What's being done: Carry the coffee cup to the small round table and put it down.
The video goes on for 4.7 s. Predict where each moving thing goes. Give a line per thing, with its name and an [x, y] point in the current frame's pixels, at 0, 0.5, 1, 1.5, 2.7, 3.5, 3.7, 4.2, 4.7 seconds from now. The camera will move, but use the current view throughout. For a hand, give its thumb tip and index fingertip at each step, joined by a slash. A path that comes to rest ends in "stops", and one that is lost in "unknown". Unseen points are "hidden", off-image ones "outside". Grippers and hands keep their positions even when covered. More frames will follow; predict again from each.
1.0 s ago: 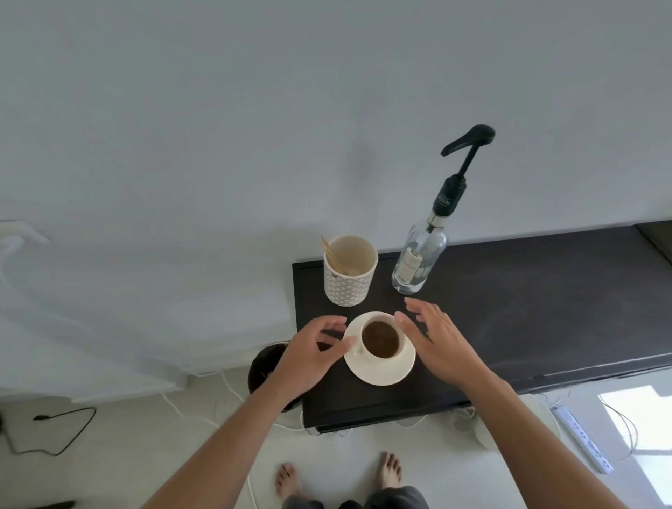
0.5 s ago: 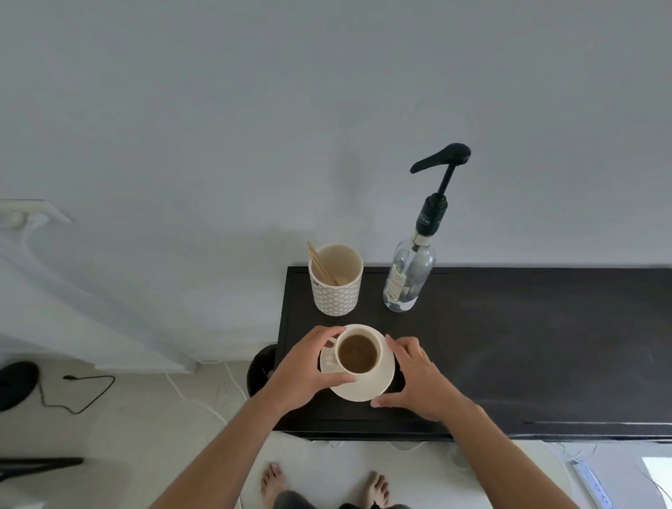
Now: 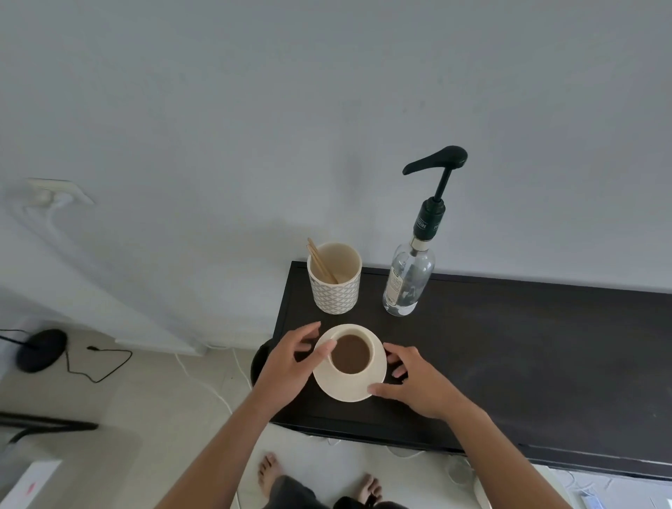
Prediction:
white coffee cup with saucer: [351, 360] [351, 361] [349, 363] [316, 379] outside outside outside outside outside
left hand: [333, 338]/[319, 320] [329, 343]/[325, 355] [326, 347]/[322, 357] [285, 370]/[289, 381] outside outside outside outside unknown
right hand: [367, 387]/[381, 344] [372, 341]/[380, 364] [373, 342]/[381, 374] [332, 360]/[336, 387] outside outside outside outside outside

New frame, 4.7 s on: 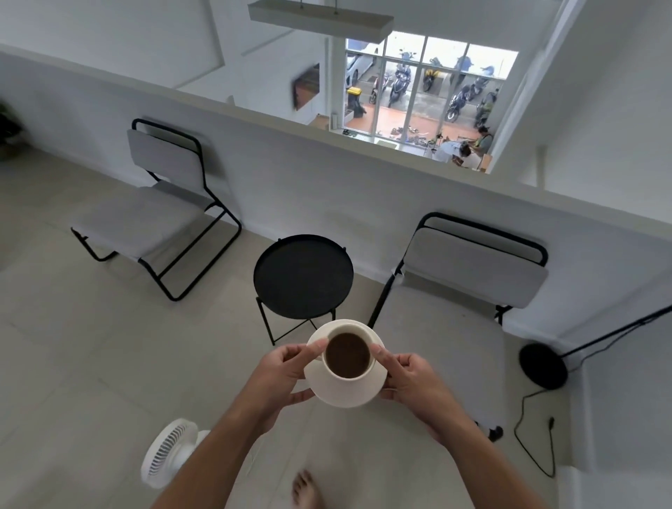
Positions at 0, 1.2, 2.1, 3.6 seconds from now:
white coffee cup with saucer: [346, 361] [301, 229] [294, 243] [300, 266]
left hand: [322, 340]/[317, 350] [286, 215]/[283, 229] [282, 230]/[275, 239] [292, 255]/[282, 264]
right hand: [375, 344]/[368, 368] [314, 215]/[324, 238] [304, 236]/[312, 248] [309, 258]/[317, 269]

